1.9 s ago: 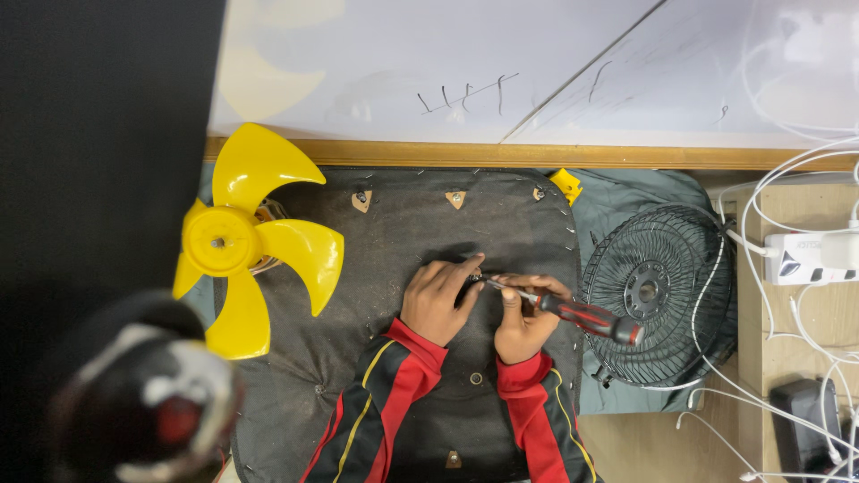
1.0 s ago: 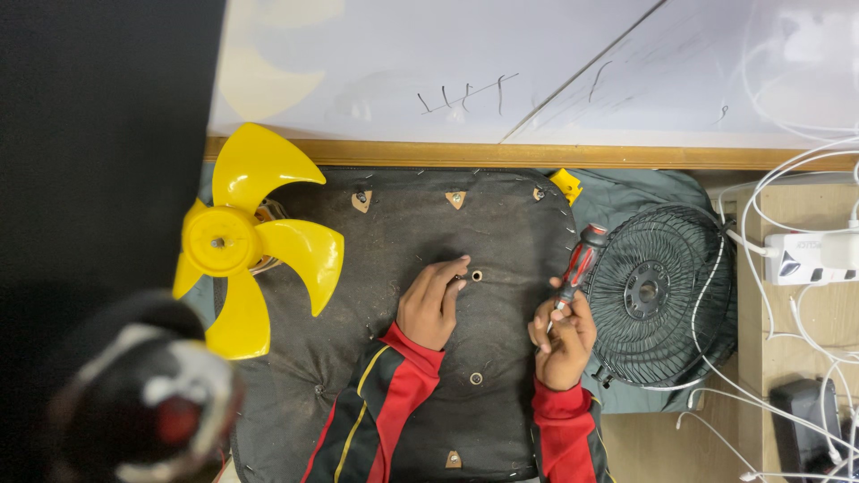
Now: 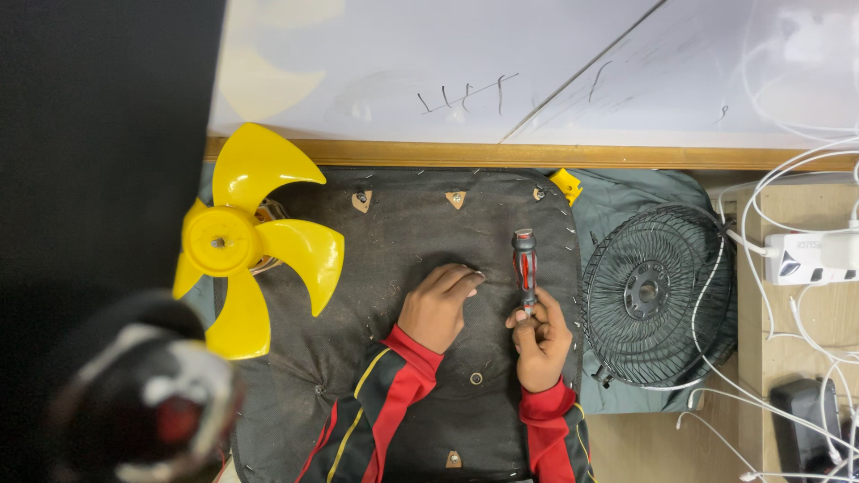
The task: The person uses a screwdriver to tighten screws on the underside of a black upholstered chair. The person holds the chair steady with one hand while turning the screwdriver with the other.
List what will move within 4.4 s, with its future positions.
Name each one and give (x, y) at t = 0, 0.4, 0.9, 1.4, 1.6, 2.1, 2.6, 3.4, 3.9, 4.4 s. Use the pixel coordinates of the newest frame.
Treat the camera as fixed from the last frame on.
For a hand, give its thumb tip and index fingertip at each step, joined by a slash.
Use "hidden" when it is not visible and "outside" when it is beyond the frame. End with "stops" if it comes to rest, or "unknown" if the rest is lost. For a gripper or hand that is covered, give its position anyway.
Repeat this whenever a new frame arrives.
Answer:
red and black screwdriver: (525, 271) (522, 271) (562, 295) (584, 301) (586, 294) (566, 343) (548, 334) (541, 309) (509, 231) (535, 247)
left hand: (463, 290)/(477, 276) (476, 291)/(485, 282) (482, 293)/(487, 277) (471, 291)/(485, 275) (473, 291)/(483, 278) (473, 293)/(482, 279) (474, 292)/(483, 275) (477, 286)/(473, 254) (472, 285)/(469, 249) (468, 298)/(487, 266)
right hand: (520, 316)/(530, 288) (518, 314)/(527, 287) (531, 315)/(533, 299) (533, 290)/(516, 278) (533, 286)/(523, 278) (495, 302)/(497, 300) (486, 297)/(491, 291) (491, 283)/(494, 281) (476, 269)/(491, 268) (488, 275)/(492, 264)

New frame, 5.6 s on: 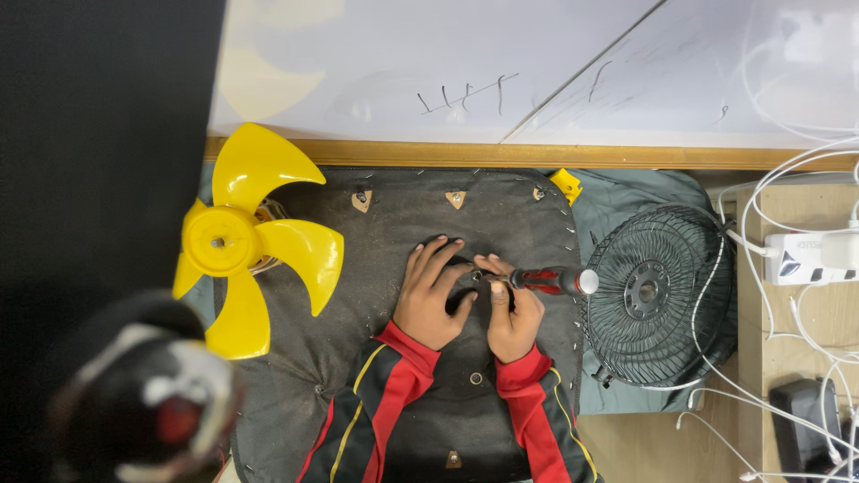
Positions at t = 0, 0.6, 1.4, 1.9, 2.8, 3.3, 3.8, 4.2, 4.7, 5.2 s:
red and black screwdriver: (544, 280) (529, 272) (501, 259) (461, 202) (464, 248) (568, 275) (555, 297) (556, 329) (556, 328) (566, 312)
black upholstered chair seat: (400, 329) (400, 329) (400, 329) (400, 329) (400, 329) (401, 329) (403, 340) (405, 353) stops
left hand: (471, 294)/(469, 268) (472, 288)/(473, 269) (470, 289)/(472, 275) (472, 288)/(475, 268) (457, 297)/(464, 291) (472, 312)/(454, 253) (474, 334)/(457, 273) (476, 359)/(462, 298) (477, 364)/(470, 309) (457, 355)/(457, 320)
right hand: (495, 281)/(491, 266) (491, 276)/(496, 268) (480, 273)/(491, 267) (487, 263)/(495, 263) (492, 299)/(489, 289) (505, 299)/(509, 294) (504, 325)/(507, 320) (504, 352)/(507, 350) (504, 353)/(508, 350) (499, 331)/(505, 325)

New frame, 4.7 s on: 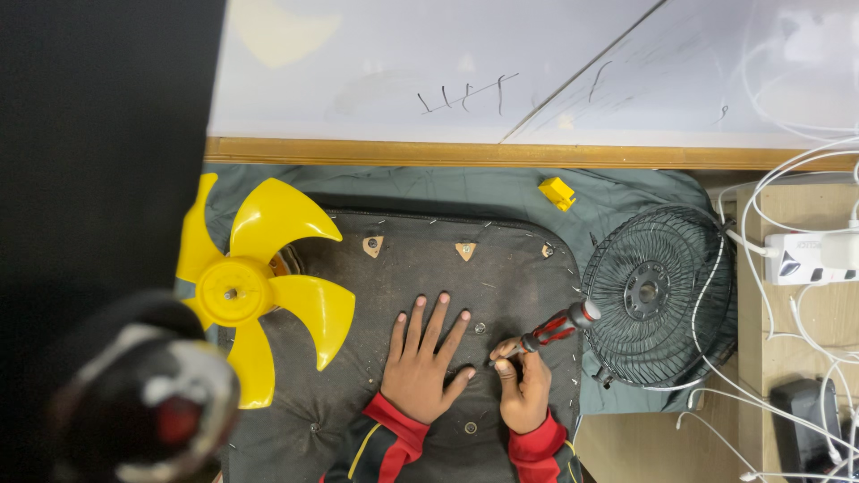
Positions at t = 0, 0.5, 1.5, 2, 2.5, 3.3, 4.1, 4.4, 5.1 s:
red and black screwdriver: (550, 330) (559, 314) (419, 217) (418, 219) (386, 235) (387, 237) (415, 263) (398, 245) (378, 249)
left hand: (472, 368)/(463, 313) (451, 360)/(451, 325) (388, 277)/(365, 233) (387, 280)/(364, 233) (384, 283)/(362, 245) (395, 277)/(366, 241) (390, 281)/(368, 245) (374, 282)/(366, 252) (390, 281)/(369, 251)
right hand: (499, 356)/(503, 353) (493, 334)/(499, 328) (388, 242)/(386, 233) (383, 241)/(385, 232) (358, 242)/(378, 238) (384, 250)/(365, 237) (377, 251)/(374, 249) (382, 250)/(371, 244) (376, 248)/(367, 236)

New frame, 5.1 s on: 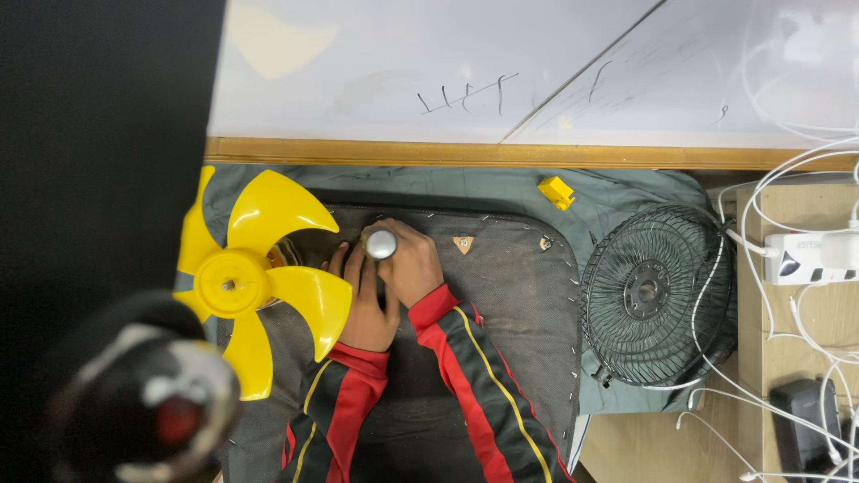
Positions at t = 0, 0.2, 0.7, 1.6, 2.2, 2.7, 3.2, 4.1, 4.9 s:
red and black screwdriver: (380, 246) (385, 245) (422, 276) (406, 293) (408, 267) (405, 264) (398, 269) (401, 254) (390, 264)
left hand: (392, 278)/(371, 248) (395, 280)/(372, 245) (395, 279)/(371, 242) (396, 299)/(371, 250) (384, 299)/(342, 256) (384, 298)/(344, 256) unknown
right hand: (378, 245)/(369, 232) (379, 243)/(370, 234) (398, 260)/(389, 254) (442, 315)/(444, 308) (446, 303)/(450, 291) (441, 298)/(446, 289) (434, 303)/(442, 304) (436, 295)/(444, 296) (428, 302)/(436, 298)

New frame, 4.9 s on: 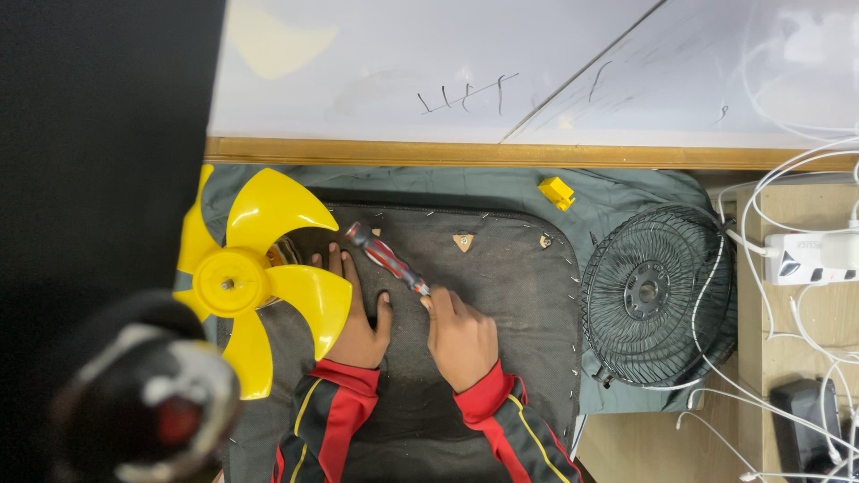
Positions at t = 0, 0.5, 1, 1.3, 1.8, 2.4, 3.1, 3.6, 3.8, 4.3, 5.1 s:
red and black screwdriver: (389, 262) (382, 265) (417, 264) (414, 265) (431, 263) (486, 254) (481, 249) (471, 249) (467, 249) (462, 249) (457, 253)
left hand: (383, 295)/(342, 253) (383, 295)/(342, 253) (380, 299)/(356, 246) (381, 299)/(361, 233) (405, 287)/(381, 235) (414, 273)/(372, 221) (403, 262)/(368, 217) (401, 260)/(368, 214) (403, 260)/(369, 215) (374, 261)/(372, 230) (397, 267)/(371, 221)
right hand: (427, 300)/(435, 296) (420, 300)/(428, 299) (448, 294)/(456, 293) (449, 296)/(456, 295) (466, 296)/(471, 295) (494, 296)/(488, 297) (491, 292)/(485, 295) (487, 291)/(482, 293) (485, 292)/(480, 292) stops

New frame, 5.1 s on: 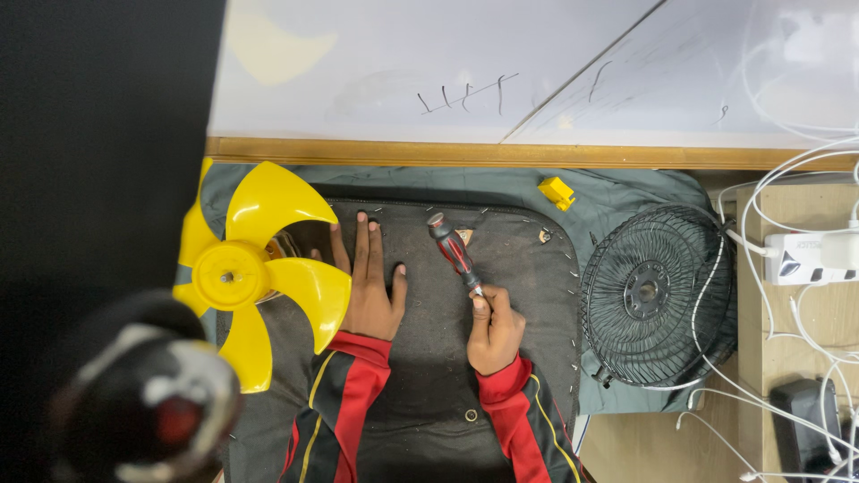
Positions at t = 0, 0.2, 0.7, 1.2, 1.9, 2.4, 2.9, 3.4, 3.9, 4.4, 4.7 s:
red and black screwdriver: (456, 255) (454, 270) (465, 289) (420, 318) (436, 289) (517, 329) (578, 314) (534, 309) (536, 306) (479, 330) (506, 316)
left hand: (397, 269)/(371, 223) (401, 277)/(371, 226) (443, 361)/(409, 302) (451, 363)/(428, 310) (452, 337)/(429, 286) (467, 356)/(463, 295) (470, 342)/(464, 296) (471, 344)/(465, 292) (472, 344)/(465, 293) stops
right hand: (479, 294)/(476, 294) (479, 306)/(476, 306) (481, 333)/(475, 331) (457, 349)/(456, 342) (467, 318)/(464, 313) (510, 345)/(497, 335) (516, 314)/(511, 313) (489, 290)/(483, 290) (493, 289)/(483, 290) (467, 297)/(473, 288) (479, 293)/(476, 290)

